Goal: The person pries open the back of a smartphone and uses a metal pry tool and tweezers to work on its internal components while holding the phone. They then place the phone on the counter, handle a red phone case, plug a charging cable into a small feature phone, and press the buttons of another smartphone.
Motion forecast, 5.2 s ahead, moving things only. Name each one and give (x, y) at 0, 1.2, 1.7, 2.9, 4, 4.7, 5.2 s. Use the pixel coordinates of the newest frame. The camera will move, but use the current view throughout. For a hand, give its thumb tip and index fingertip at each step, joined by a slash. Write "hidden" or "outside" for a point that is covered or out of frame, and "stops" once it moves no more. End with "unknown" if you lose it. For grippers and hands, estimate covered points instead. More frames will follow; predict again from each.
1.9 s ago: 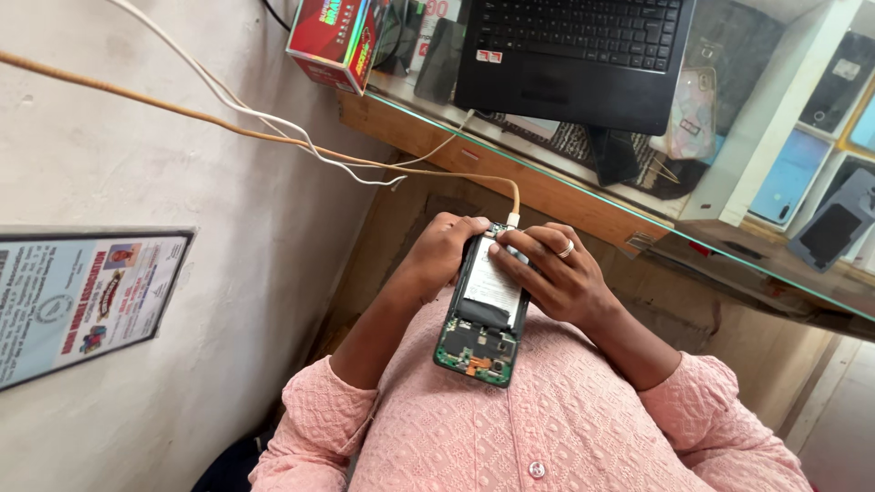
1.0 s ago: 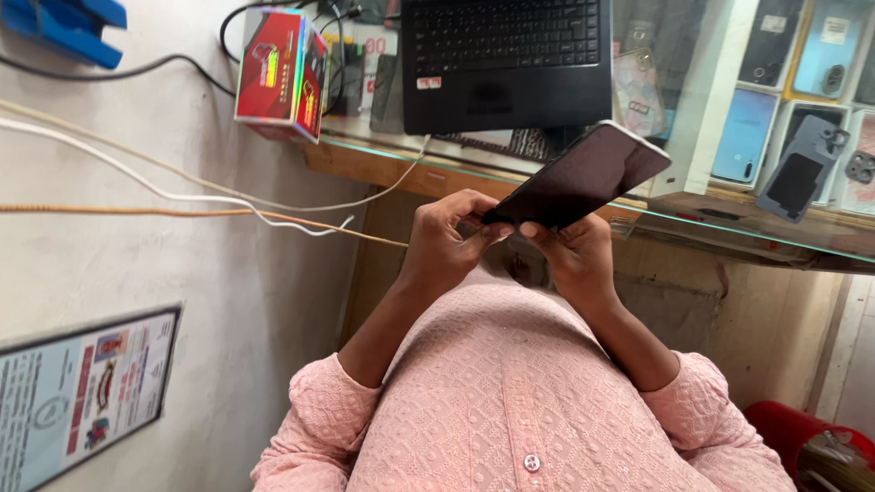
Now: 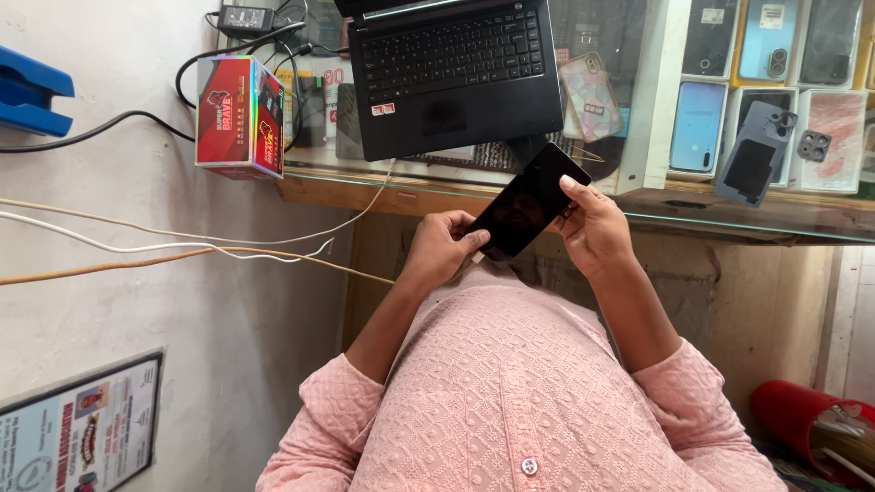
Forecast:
black smartphone with open back: (528, 201) (529, 141) (529, 131) (530, 118) (525, 121) (566, 149) (575, 146)
orange charging cable: (205, 250) (265, 188) (281, 179) (312, 186) (302, 201) (357, 179) (400, 160)
left hand: (486, 234)/(485, 232) (493, 169)/(488, 176) (491, 159)/(456, 158) (487, 144)/(457, 147) (485, 159)/(478, 167) (520, 162)/(504, 164) (529, 166)/(512, 164)
right hand: (570, 179)/(565, 182) (558, 123)/(558, 125) (552, 111)/(554, 116) (560, 84)/(552, 107) (551, 77)/(555, 73) (590, 128)/(598, 125) (596, 128)/(606, 118)

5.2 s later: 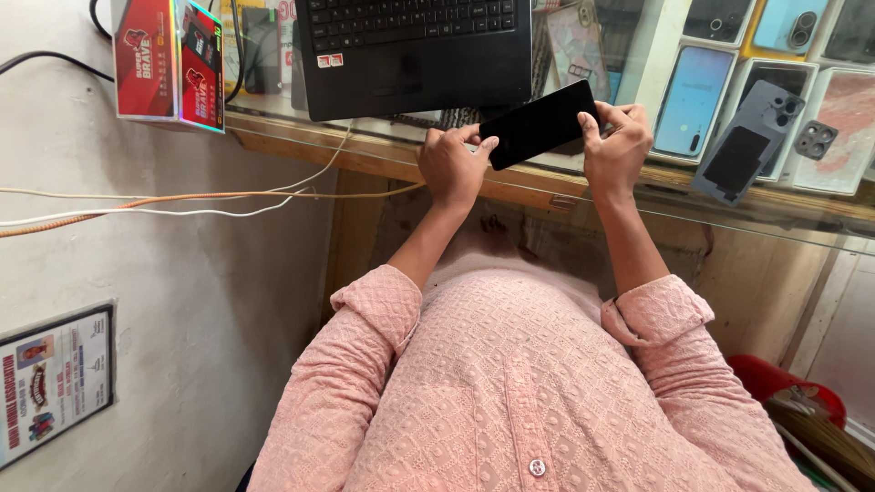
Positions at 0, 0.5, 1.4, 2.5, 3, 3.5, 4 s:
red phone case: hidden hidden hidden hidden (290, 88) (359, 176) (488, 290)
left hand: (502, 133)/(484, 129) (495, 131)/(479, 114) (347, 239)/(353, 236) (326, 327)/(331, 320) (333, 289)/(338, 283) (374, 258)/(385, 249) (469, 252)/(482, 250)
right hand: (576, 97)/(590, 85) (592, 95)/(610, 76) (377, 220)/(369, 201) (249, 49)/(262, 18) (284, 84)/(293, 72) (377, 170)/(374, 170) (516, 291)/(503, 273)

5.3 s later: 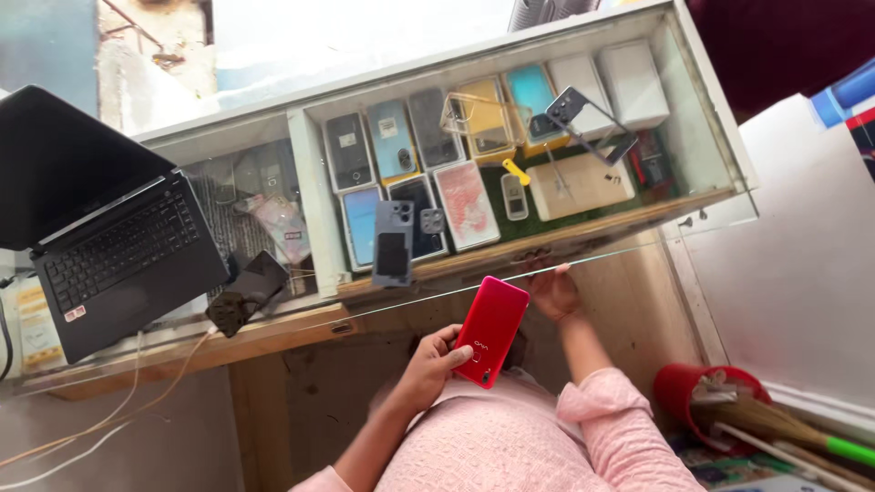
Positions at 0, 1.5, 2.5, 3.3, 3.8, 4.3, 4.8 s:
red phone case: (489, 331) (509, 281) (472, 208) (464, 203) stops
left hand: (472, 346)/(482, 331) (507, 300)/(503, 291) (468, 243)/(489, 252) (452, 237)/(470, 247) (460, 241)/(461, 252) (466, 239)/(472, 249) (457, 240)/(470, 250)
right hand: (566, 241)/(525, 228) (508, 274)/(514, 248) (480, 240)/(483, 202) (491, 224)/(510, 183) (498, 208)/(511, 173) (497, 209)/(514, 174) (463, 237)/(471, 198)

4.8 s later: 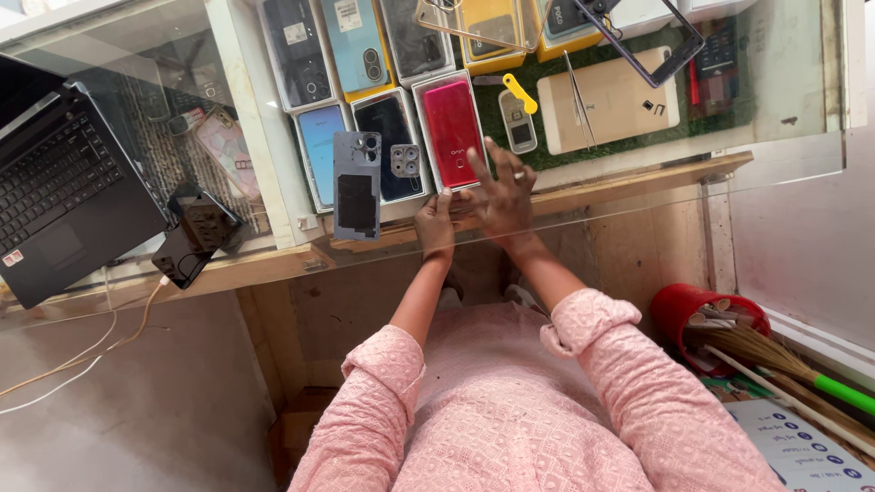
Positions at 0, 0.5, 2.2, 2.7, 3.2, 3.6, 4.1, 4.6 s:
left hand: (446, 170)/(463, 180) (436, 166)/(465, 175) (365, 323)/(369, 317) (315, 361)/(322, 355) (275, 372)/(283, 368) (213, 375)/(222, 368) (204, 373)/(211, 366) (159, 361)/(154, 353)

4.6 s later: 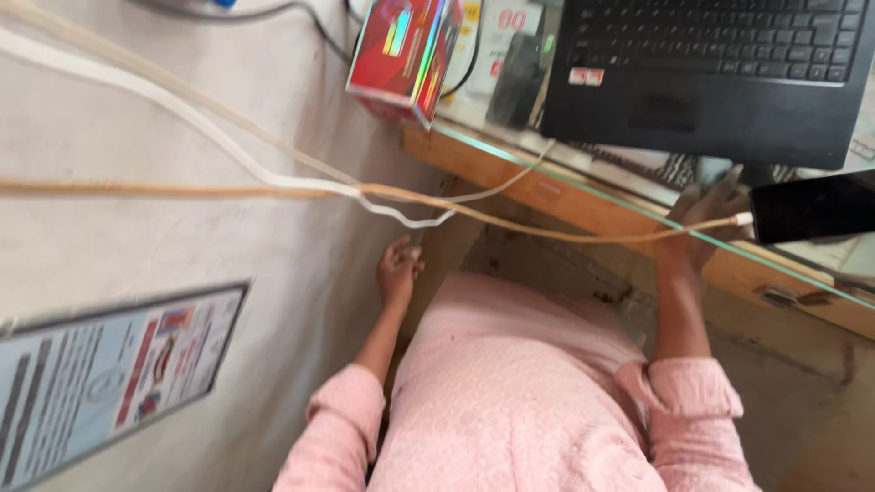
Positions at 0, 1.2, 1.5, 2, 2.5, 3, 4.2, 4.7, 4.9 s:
dark feature phone with silver trim: hidden (677, 314) (713, 319) (656, 298) (637, 307) (584, 269) (666, 380) (658, 384) (650, 384)
white charging cable: (253, 167) (446, 204) (500, 210) (483, 164) (446, 160) (434, 136) (541, 251) (535, 230) (526, 243)
left hand: (420, 245)/(413, 232) (520, 253)/(539, 257) (617, 292)/(597, 325) (671, 287)/(671, 265) (652, 268)/(676, 251) (590, 231)/(595, 229) (702, 382)/(680, 343) (690, 375)/(672, 342) (680, 368)/(663, 339)
right hand: (687, 186)/(732, 157) (640, 359)/(657, 329) (663, 353)/(684, 323) (694, 334)/(700, 285) (667, 305)/(656, 293) (632, 366)/(626, 356) (706, 324)/(699, 297) (677, 335)/(672, 310) (665, 327)/(662, 305)

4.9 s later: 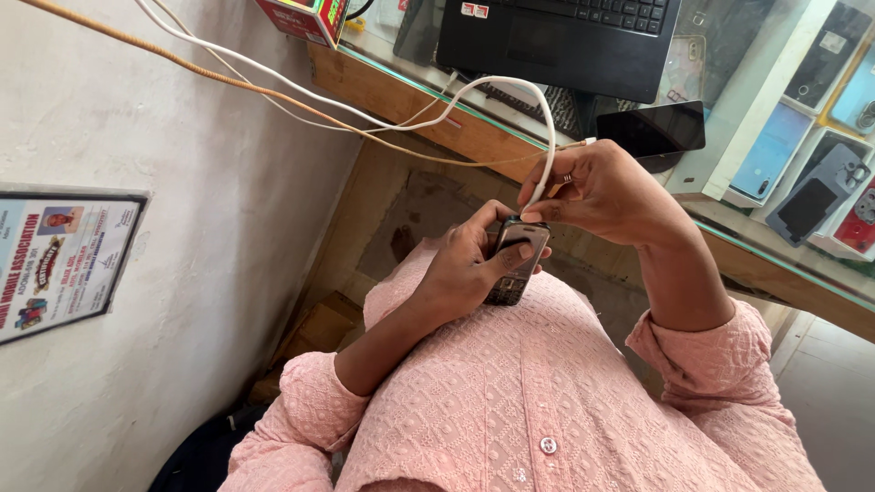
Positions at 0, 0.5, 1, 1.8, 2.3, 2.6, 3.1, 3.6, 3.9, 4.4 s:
dark feature phone with silver trim: (514, 262) (488, 237) (512, 187) (507, 198) (508, 194) (506, 191) (515, 178) (510, 173) (462, 155) (415, 83)
white charging cable: (410, 127) (354, 105) (341, 113) (348, 124) (350, 117) (348, 114) (337, 104) (348, 136) (353, 122) (354, 107)
left hand: (533, 243)/(527, 230) (483, 210)/(482, 211) (471, 195)/(476, 192) (467, 188)/(480, 189) (468, 181)/(482, 183) (467, 177)/(481, 178) (475, 175)/(485, 177) (448, 236)/(449, 224) (422, 264)/(407, 236) (462, 248)/(460, 196)
right hand: (526, 216)/(526, 202) (507, 263)/(496, 248) (534, 200)/(529, 183) (535, 201)/(513, 188) (532, 195)/(515, 185) (533, 194)/(514, 183) (532, 188)/(522, 178) (512, 148)/(495, 160) (454, 141)/(446, 146) (397, 77)/(401, 63)

